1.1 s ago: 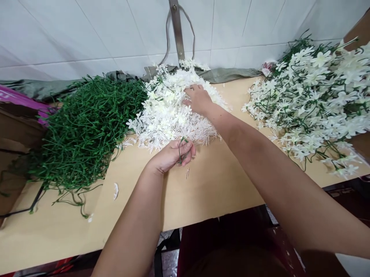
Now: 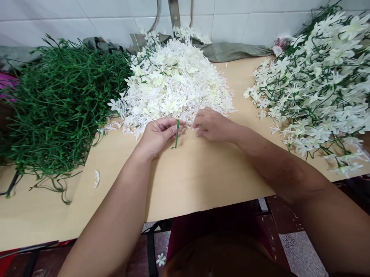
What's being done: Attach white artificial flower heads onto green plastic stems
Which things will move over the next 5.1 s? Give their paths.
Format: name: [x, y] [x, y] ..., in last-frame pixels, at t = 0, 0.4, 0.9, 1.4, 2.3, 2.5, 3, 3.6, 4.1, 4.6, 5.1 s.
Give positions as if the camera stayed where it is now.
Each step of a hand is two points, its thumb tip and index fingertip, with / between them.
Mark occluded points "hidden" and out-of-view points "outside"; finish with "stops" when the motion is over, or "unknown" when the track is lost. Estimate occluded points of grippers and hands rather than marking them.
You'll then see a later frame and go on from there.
forked green plastic stem: [177, 135] [185, 140] [196, 151] [196, 151] [196, 151] [196, 151] [196, 151] [196, 151] [197, 152] [187, 138] [185, 138]
white artificial flower head: hidden hidden [205, 127] [183, 126] [185, 125] [185, 125] [184, 125] [184, 123] [200, 122] [197, 126] [194, 126]
left hand: [184, 125]/[181, 127] [189, 132]/[189, 129] [193, 136]/[188, 142] [185, 119]/[184, 128] [188, 124]/[181, 126] [189, 123]/[181, 126] [188, 122]/[181, 125] [190, 122]/[181, 125] [198, 143]/[195, 143] [189, 131]/[187, 129] [191, 130]/[188, 132]
right hand: [198, 130]/[195, 131] [196, 116]/[194, 119] [212, 128]/[208, 129] [189, 121]/[186, 127] [187, 120]/[188, 122] [186, 123]/[188, 126] [185, 125]/[187, 127] [179, 128]/[188, 118] [194, 124]/[201, 121] [194, 127]/[200, 123] [189, 129]/[196, 127]

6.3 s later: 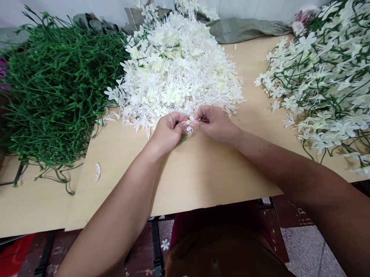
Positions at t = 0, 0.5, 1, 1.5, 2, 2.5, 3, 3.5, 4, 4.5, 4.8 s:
forked green plastic stem: [184, 137] [185, 137] [188, 130] [188, 131] [188, 131] [188, 130] [186, 130] [187, 132] [185, 132] stops
white artificial flower head: [191, 125] [189, 124] [196, 117] [194, 119] [190, 120] [191, 119] [188, 121] [186, 123] [191, 117] stops
left hand: [188, 125]/[186, 126] [187, 125]/[187, 126] [196, 116]/[189, 122] [197, 112]/[188, 126] [192, 114]/[185, 128] [190, 114]/[186, 128] [191, 114]/[182, 129] [189, 117]/[183, 130] [193, 113]/[188, 127] [196, 114]/[189, 127] [197, 115]/[190, 128]
right hand: [185, 127]/[196, 123] [180, 129]/[195, 125] [189, 115]/[198, 118] [187, 117]/[200, 119] [183, 123]/[195, 118] [182, 118]/[195, 118] [181, 125]/[193, 121] [174, 127]/[192, 122] [191, 114]/[198, 115] [188, 113]/[196, 117] [191, 117]/[196, 117]

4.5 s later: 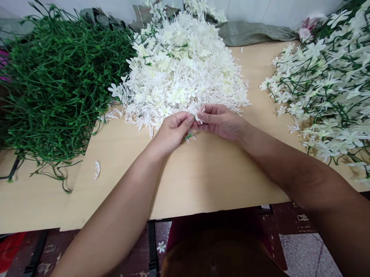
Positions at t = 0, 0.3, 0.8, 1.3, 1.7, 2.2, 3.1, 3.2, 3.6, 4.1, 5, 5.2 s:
forked green plastic stem: [189, 134] [189, 134] [190, 135] [176, 130] [177, 158] [190, 184] [190, 184] [190, 184] [190, 184] [190, 184] [190, 184] [183, 198]
white artificial flower head: [198, 118] [198, 118] [198, 120] [191, 112] [191, 161] [214, 195] [214, 195] [214, 195] [214, 195] [214, 195] [214, 195] [208, 209]
white artificial flower head: hidden hidden hidden hidden hidden [186, 119] [189, 115] [193, 115] [195, 117] [191, 116] [209, 105] [204, 113]
left hand: [202, 116]/[193, 128] [204, 117]/[194, 130] [204, 118]/[194, 130] [192, 104]/[183, 123] [194, 156]/[187, 155] [189, 126]/[184, 120] [192, 115]/[185, 107] [197, 117]/[190, 108] [199, 112]/[189, 115] [199, 115]/[187, 114] [218, 184]/[209, 176] [213, 177]/[207, 181]
right hand: [195, 115]/[202, 118] [198, 119]/[202, 119] [196, 122]/[202, 121] [189, 120]/[201, 120] [205, 126]/[202, 130] [209, 118]/[204, 115] [208, 116]/[209, 115] [200, 117]/[206, 113] [196, 112]/[204, 115] [191, 117]/[197, 121] [197, 101]/[210, 103] [195, 111]/[206, 109]

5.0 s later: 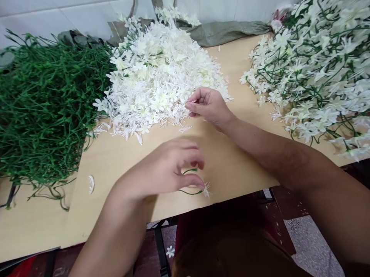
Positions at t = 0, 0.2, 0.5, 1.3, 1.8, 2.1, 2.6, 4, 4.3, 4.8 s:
forked green plastic stem: [190, 183] [179, 198] [180, 149] [178, 136] [180, 138] [179, 139] [178, 139] [181, 136] [180, 137] [180, 142]
white artificial flower head: [206, 189] [202, 204] [192, 145] [188, 131] [196, 129] [195, 133] [191, 134] [191, 131] [191, 133] [187, 142]
white artificial flower head: [189, 105] [186, 113] [190, 108] [181, 117] [181, 116] [180, 117] [178, 118] [180, 120] [180, 120] [174, 124]
left hand: [205, 178]/[196, 172] [203, 173]/[198, 177] [185, 138]/[187, 138] [183, 122]/[176, 120] [182, 121]/[176, 124] [179, 117]/[175, 125] [178, 116]/[172, 126] [183, 116]/[174, 127] [183, 114]/[178, 129] [176, 122]/[174, 131]
right hand: [176, 103]/[190, 103] [177, 112]/[188, 109] [180, 107]/[191, 104] [174, 119]/[185, 117] [176, 116]/[186, 115] [174, 121]/[184, 117] [171, 124]/[182, 120] [170, 124]/[181, 121] [171, 122]/[182, 120] [176, 123]/[179, 124]

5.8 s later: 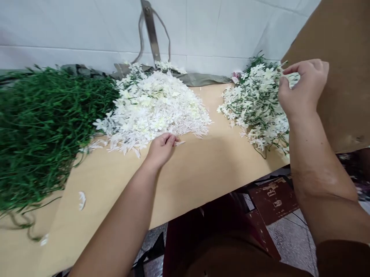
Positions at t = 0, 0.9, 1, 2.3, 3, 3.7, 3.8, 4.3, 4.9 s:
left hand: [175, 136]/[179, 141] [169, 129]/[170, 135] [165, 128]/[164, 130] [119, 126]/[118, 129] [149, 127]/[150, 128] [154, 123]/[148, 124] [154, 124]/[148, 124] [152, 125]/[146, 123] [153, 126]/[145, 122]
right hand: [278, 83]/[277, 76] [165, 113]/[163, 115] [165, 111]/[163, 114] [160, 140]/[158, 140] [151, 126]/[149, 122] [149, 127]/[153, 125] stops

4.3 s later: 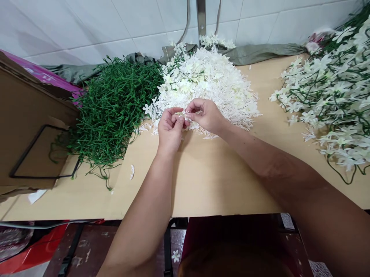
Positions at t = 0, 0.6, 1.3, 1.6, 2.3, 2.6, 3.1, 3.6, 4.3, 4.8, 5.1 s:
white artificial flower head: [185, 115] [184, 114] [183, 117] [186, 113] [184, 118] [184, 119] [125, 121] [103, 98] [182, 121] [192, 110] [191, 107]
forked green plastic stem: hidden hidden hidden hidden hidden hidden hidden [117, 113] [160, 122] [174, 106] [171, 104]
left hand: [187, 114]/[181, 111] [187, 115]/[181, 109] [188, 118]/[179, 110] [184, 113]/[178, 110] [185, 113]/[180, 120] [186, 115]/[182, 122] unknown
right hand: [185, 116]/[188, 116] [185, 117]/[188, 114] [187, 118]/[187, 117] [182, 114]/[189, 109] [174, 120]/[183, 113] [178, 120]/[186, 115] [124, 123]/[125, 117] [106, 104]/[108, 103] [178, 126]/[185, 121] [187, 109]/[194, 107] [187, 109]/[195, 105]

